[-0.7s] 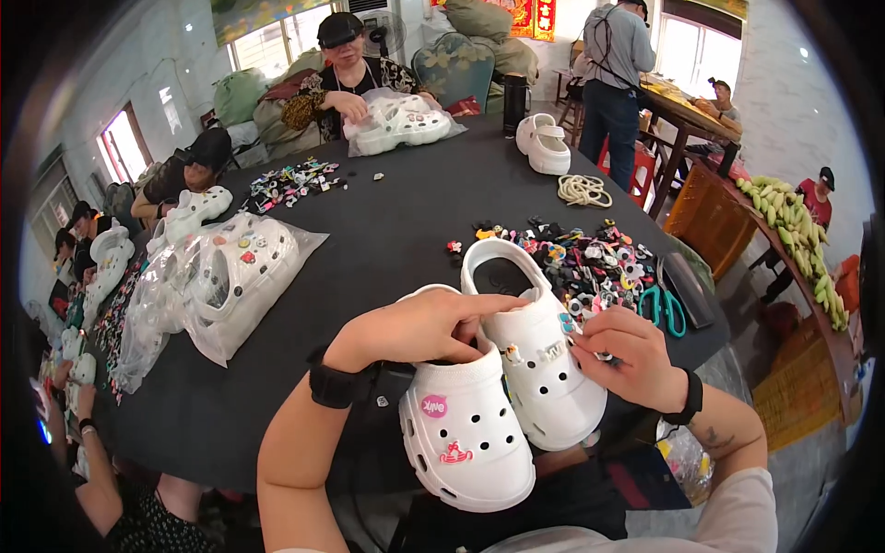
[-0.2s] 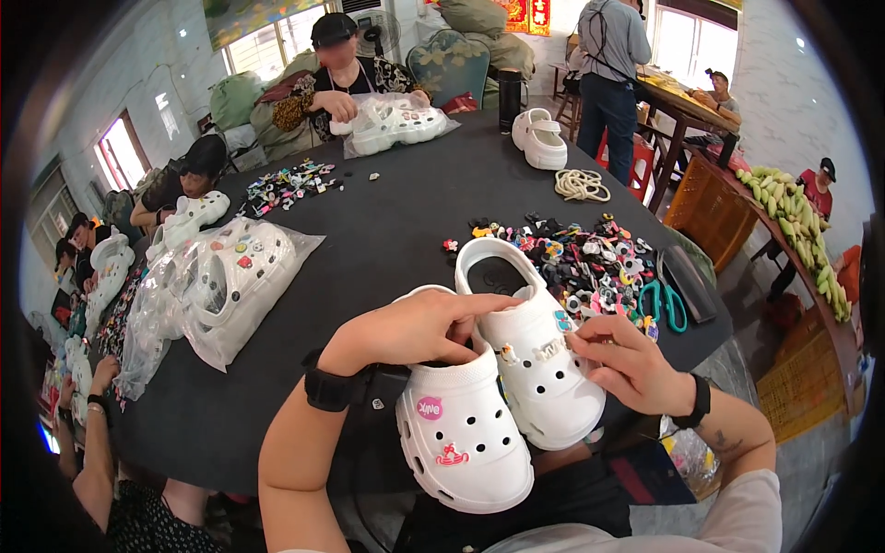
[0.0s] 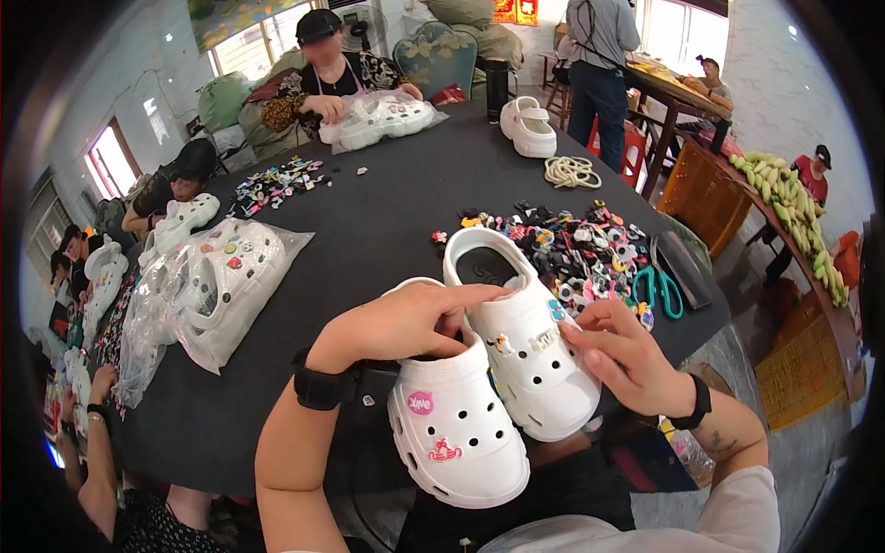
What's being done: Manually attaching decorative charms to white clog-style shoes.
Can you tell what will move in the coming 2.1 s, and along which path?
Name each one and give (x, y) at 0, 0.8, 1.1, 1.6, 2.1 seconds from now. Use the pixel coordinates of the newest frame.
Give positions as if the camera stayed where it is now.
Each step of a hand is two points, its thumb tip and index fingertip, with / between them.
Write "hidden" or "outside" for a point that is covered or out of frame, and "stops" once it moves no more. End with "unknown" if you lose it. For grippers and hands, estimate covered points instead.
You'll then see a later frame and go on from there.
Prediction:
small orange charm: hidden hidden (626, 343) (619, 382) hidden
left hand: (453, 351)/(504, 288) (451, 350)/(499, 289) (447, 353)/(499, 267) (467, 350)/(440, 353) (455, 427)/(472, 406)
right hand: (592, 355)/(570, 327) (613, 359)/(619, 338) (645, 333)/(622, 332) (627, 381)/(609, 364) (530, 428)/(511, 422)

